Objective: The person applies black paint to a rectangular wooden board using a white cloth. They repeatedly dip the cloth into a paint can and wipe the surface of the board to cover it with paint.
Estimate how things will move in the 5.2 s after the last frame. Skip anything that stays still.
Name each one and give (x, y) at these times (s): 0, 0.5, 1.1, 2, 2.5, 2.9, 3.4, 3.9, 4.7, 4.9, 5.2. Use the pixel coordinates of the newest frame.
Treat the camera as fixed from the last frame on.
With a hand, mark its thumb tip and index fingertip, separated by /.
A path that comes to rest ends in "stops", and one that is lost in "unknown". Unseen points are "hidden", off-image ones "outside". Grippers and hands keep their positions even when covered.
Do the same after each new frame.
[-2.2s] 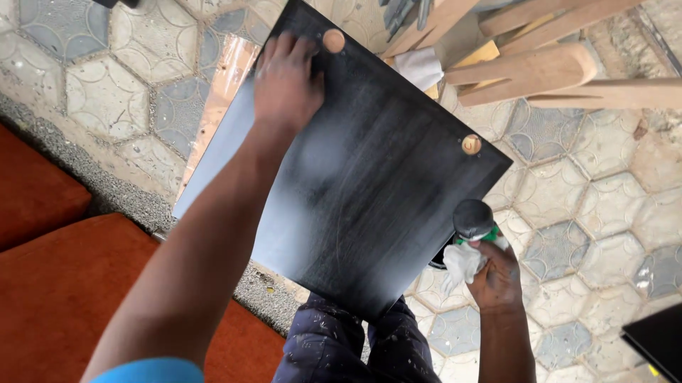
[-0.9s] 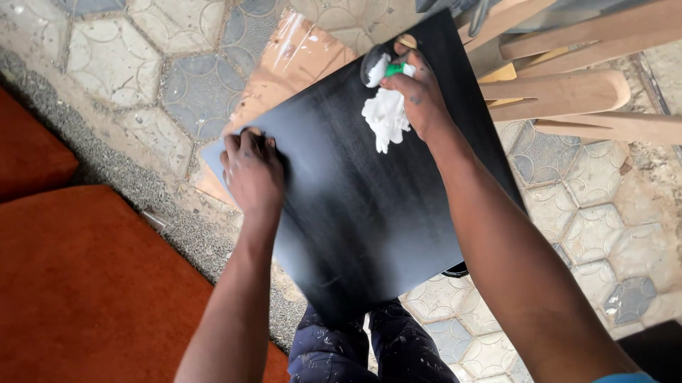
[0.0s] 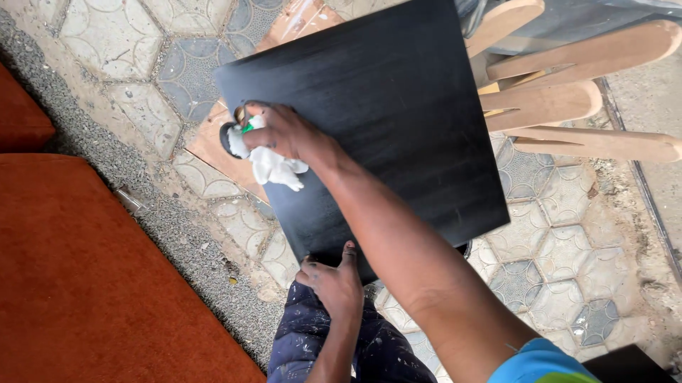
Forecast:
black rectangular wooden board: (368, 138) (369, 129) (367, 128) (354, 175) stops
white cloth pad with green tie: (259, 152) (399, 237) (499, 238) (468, 266) (455, 277) (436, 257) (427, 238) (426, 236) (440, 254) stops
left hand: (349, 243)/(311, 258) (375, 261)/(360, 264) (377, 257)/(356, 261) (436, 292)/(438, 301) (463, 314)/(459, 304) (444, 291)/(439, 269) (430, 295)/(427, 279) (418, 283)/(414, 268) (410, 277)/(405, 253) stops
right hand: (246, 144)/(243, 118) (407, 231)/(418, 192) (506, 234)/(484, 235) (481, 263)/(483, 257) (462, 274)/(464, 265) (433, 249)/(439, 238) (428, 235)/(435, 229) (429, 230)/(432, 230) (439, 245)/(440, 250) stops

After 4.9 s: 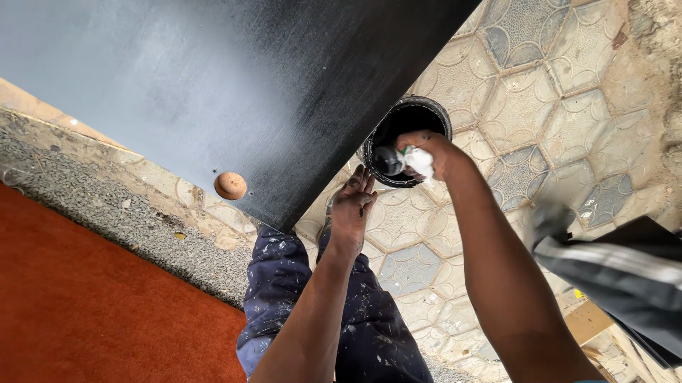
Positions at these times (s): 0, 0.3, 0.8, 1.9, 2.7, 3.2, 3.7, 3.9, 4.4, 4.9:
black rectangular wooden board: (208, 53) (208, 53) (208, 53) outside outside outside outside outside outside outside
white cloth pad with green tie: (405, 161) (408, 160) (452, 169) (344, 148) (329, 163) (321, 172) outside (344, 122) outside (235, 310)
left hand: (371, 202)/(365, 167) (372, 201)/(367, 167) (301, 202)/(313, 203) outside/(149, 6) outside/(140, 9) outside/(131, 0) outside outside/(119, 6) outside outside/(123, 13)
right hand: (398, 145)/(401, 153) (401, 144)/(403, 152) (468, 164)/(438, 122) (376, 177)/(344, 146) (339, 177)/(330, 163) (326, 170)/(320, 150) outside (327, 138)/(344, 86) outside (220, 324)/(211, 298)

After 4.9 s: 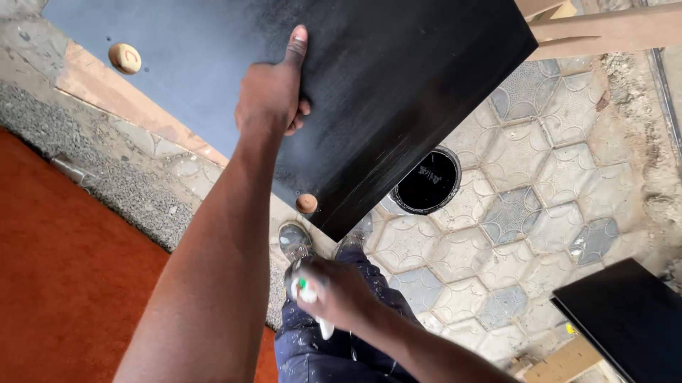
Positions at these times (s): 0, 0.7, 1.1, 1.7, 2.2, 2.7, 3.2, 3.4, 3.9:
black rectangular wooden board: (304, 64) (324, 117) (324, 117) (324, 117) (324, 117) (324, 117) (327, 95) (322, 90) (311, 85)
white cloth pad with green tie: (310, 290) (412, 175) (411, 174) (419, 194) (432, 185) (480, 206) (387, 193) (387, 188) (414, 163)
left hand: (304, 25)/(305, 102) (417, 246)/(411, 245) (407, 234)/(398, 225) (385, 206)/(387, 199) (389, 196)/(387, 180) (409, 255)/(416, 257) (292, 62)/(298, 116) (292, 58)/(298, 115) (278, 37)/(286, 112)
right hand: (297, 300)/(295, 280) (414, 169)/(421, 167) (412, 167)/(417, 162) (416, 184)/(418, 179) (426, 173)/(428, 181) (508, 208)/(464, 190) (385, 189)/(387, 175) (386, 188)/(397, 170) (430, 179)/(431, 149)

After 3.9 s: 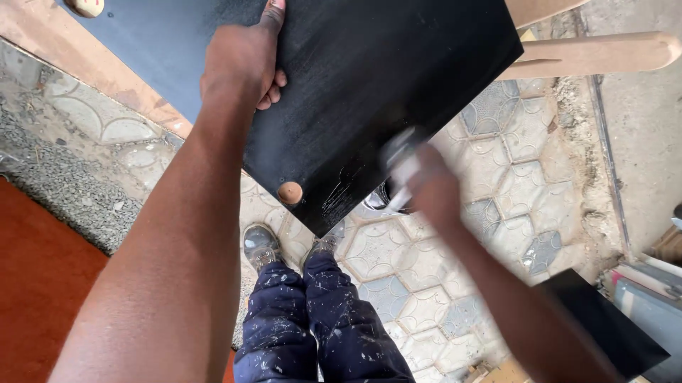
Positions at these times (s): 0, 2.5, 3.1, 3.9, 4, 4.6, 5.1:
black rectangular wooden board: (309, 59) (285, 50) (281, 43) (288, 46) (291, 54) (283, 75) (283, 75)
white cloth pad with green tie: (401, 162) hidden (464, 92) (306, 257) (352, 241) (427, 259) (402, 189)
left hand: outside/(283, 82) outside/(278, 78) outside/(272, 73) outside/(273, 80) outside/(272, 81) (365, 256)/(371, 269) (391, 238)/(380, 226)

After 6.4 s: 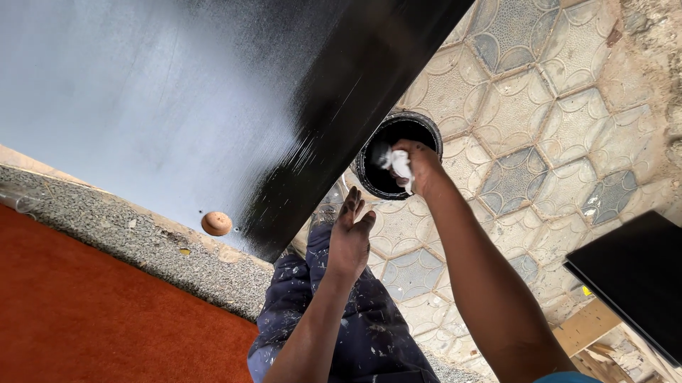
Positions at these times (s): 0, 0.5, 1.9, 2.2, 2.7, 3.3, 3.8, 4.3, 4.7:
black rectangular wooden board: (197, 74) (197, 74) (197, 74) (197, 74) (176, 20) (147, 12) (169, 21) (155, 19) (166, 20)
white cloth pad with green tie: (393, 161) (381, 146) (449, 177) (390, 172) (247, 97) (301, 127) (304, 147) outside (184, 238)
left hand: (373, 213)/(361, 192) (376, 215)/(361, 193) (372, 263)/(384, 257) (262, 246)/(283, 251) outside/(33, 82) outside/(12, 63) outside/(8, 42) outside/(11, 54) outside
right hand: (390, 148)/(396, 154) (390, 139)/(392, 143) (454, 162)/(413, 170) (396, 158)/(379, 154) (240, 97)/(254, 79) (308, 137)/(311, 94) (300, 148)/(319, 93) outside (203, 244)/(174, 215)

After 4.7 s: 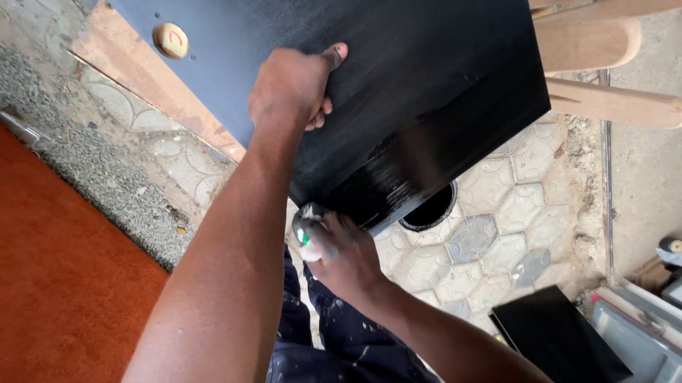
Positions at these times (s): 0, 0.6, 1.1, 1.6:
black rectangular wooden board: (336, 80) (334, 75) (327, 65) (336, 72)
white cloth pad with green tie: (310, 234) (382, 172) (549, 34) (306, 201)
left hand: (344, 50)/(327, 108) (340, 48)/(325, 105) (338, 47)/(322, 97) (345, 48)/(323, 94)
right hand: (319, 242)/(312, 216) (377, 171)/(388, 151) (537, 30)/(551, 15) (319, 222)/(307, 192)

